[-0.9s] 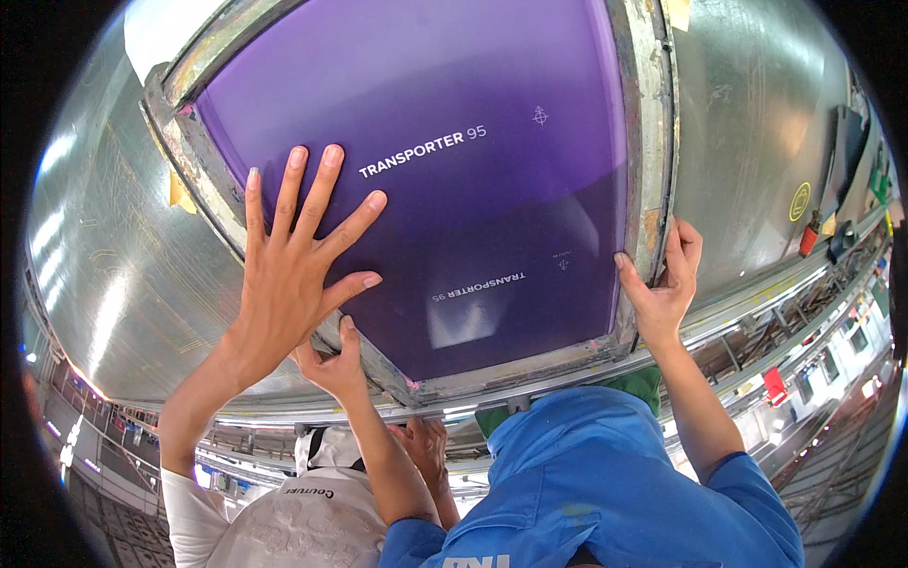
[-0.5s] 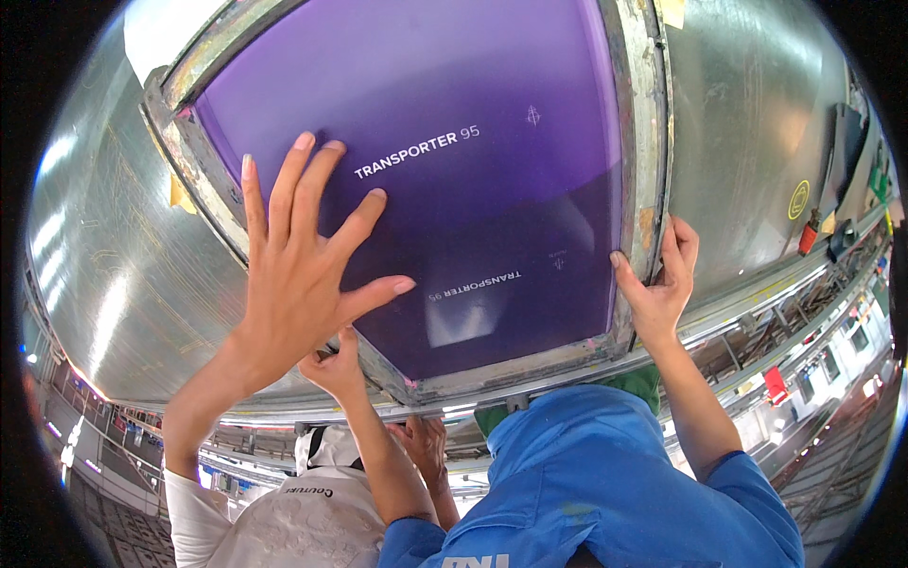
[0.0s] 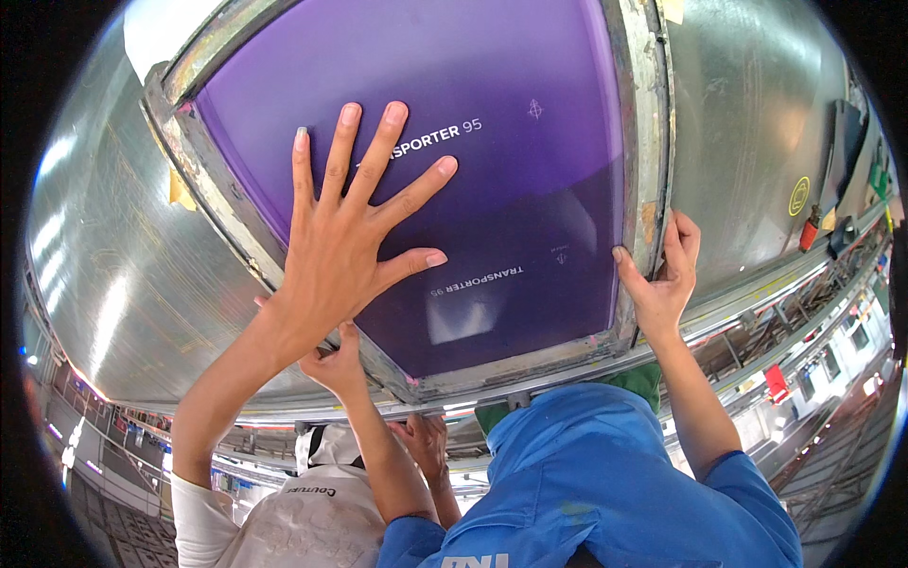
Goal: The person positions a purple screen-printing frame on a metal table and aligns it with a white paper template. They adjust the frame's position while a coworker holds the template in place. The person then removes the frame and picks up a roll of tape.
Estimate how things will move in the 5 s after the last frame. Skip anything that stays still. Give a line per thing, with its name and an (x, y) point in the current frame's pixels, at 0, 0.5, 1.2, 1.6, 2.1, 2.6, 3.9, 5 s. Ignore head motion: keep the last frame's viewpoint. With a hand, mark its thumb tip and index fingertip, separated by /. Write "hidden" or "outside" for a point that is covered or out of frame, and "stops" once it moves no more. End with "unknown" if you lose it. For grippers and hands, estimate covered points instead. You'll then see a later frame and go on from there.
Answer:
purple screen-printing frame: (445, 193) (441, 205) (453, 192) (446, 206) (457, 208) hidden (752, 384) (691, 414)
right hand: (618, 255)/(656, 207) (624, 249)/(661, 203) (621, 242)/(661, 201) (600, 225)/(659, 174) (613, 310)/(642, 241) outside (686, 473)/(675, 470) (645, 438)/(642, 421)

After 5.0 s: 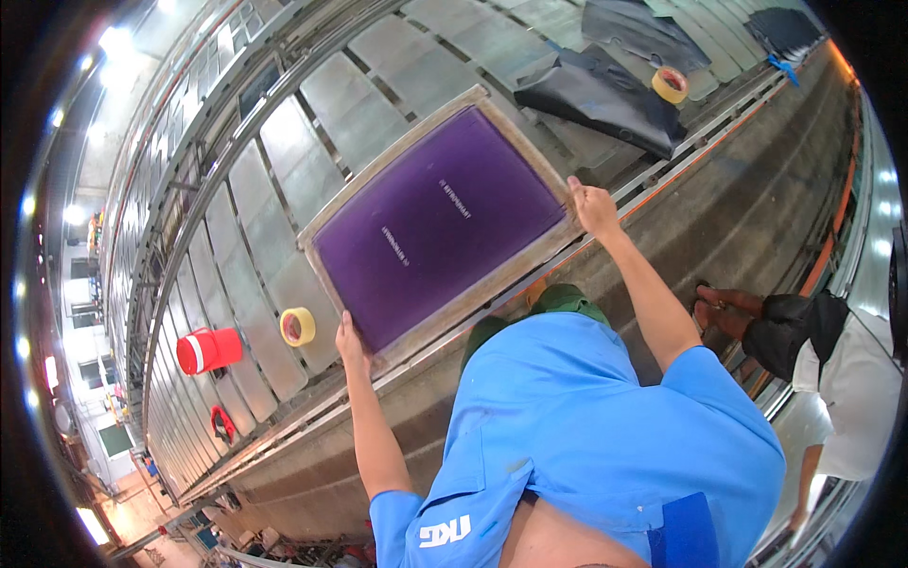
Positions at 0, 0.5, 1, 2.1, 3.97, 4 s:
purple screen-printing frame: (431, 227) (450, 237) stops
yellowish roll of clear tape: (297, 327) (297, 327) (297, 327) (307, 330) (418, 396) (409, 399)
left hand: (344, 311)/(355, 308) (356, 313)/(356, 312) (328, 553)/(404, 545) (317, 344)/(306, 334) (422, 388)/(407, 388) (409, 387)/(396, 390)
right hand: (570, 180)/(579, 204) (619, 189)/(618, 188) (598, 243)/(588, 261) (555, 376)/(549, 343) (514, 312)/(521, 308) (527, 295)/(533, 293)

